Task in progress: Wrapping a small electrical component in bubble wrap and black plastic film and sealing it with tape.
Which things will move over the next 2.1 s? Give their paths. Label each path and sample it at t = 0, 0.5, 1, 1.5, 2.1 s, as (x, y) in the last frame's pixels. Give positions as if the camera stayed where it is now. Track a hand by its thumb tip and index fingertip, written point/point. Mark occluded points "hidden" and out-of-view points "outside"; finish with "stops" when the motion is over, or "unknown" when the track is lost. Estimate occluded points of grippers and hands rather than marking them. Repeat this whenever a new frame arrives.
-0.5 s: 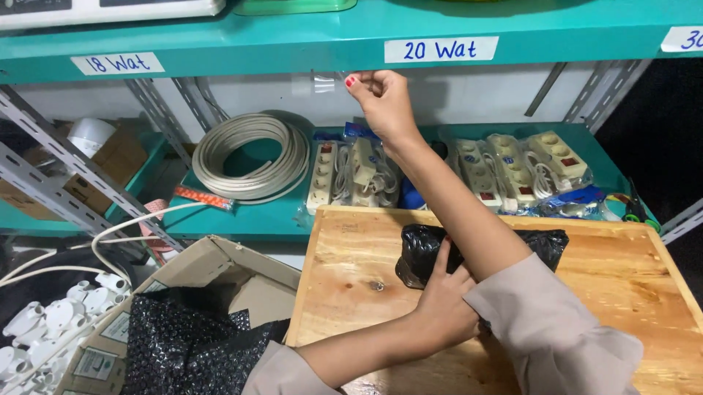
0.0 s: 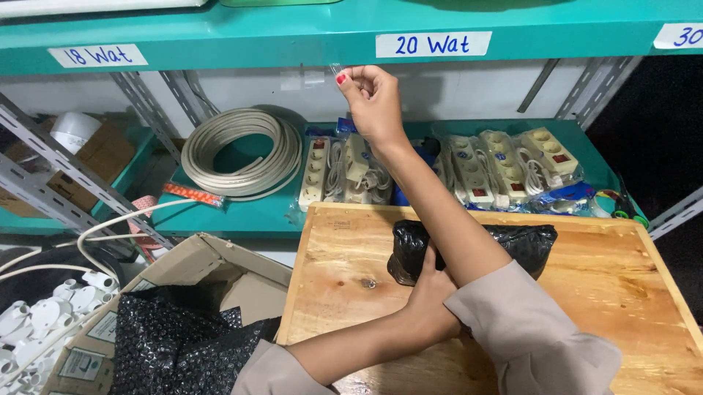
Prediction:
small piece of clear tape: (335, 70) (350, 139) (522, 250) (512, 253) (516, 257)
black plastic-wrapped package: (475, 250) (471, 260) (463, 257) (461, 266) (460, 266)
left hand: (477, 314)/(497, 270) (485, 329)/(489, 284) (494, 306)/(494, 253) (483, 312)/(496, 266) (479, 313)/(502, 271)
right hand: (338, 74)/(337, 77) (360, 142)/(361, 144) (534, 252)/(530, 256) (524, 256)/(517, 260) (528, 251)/(524, 267)

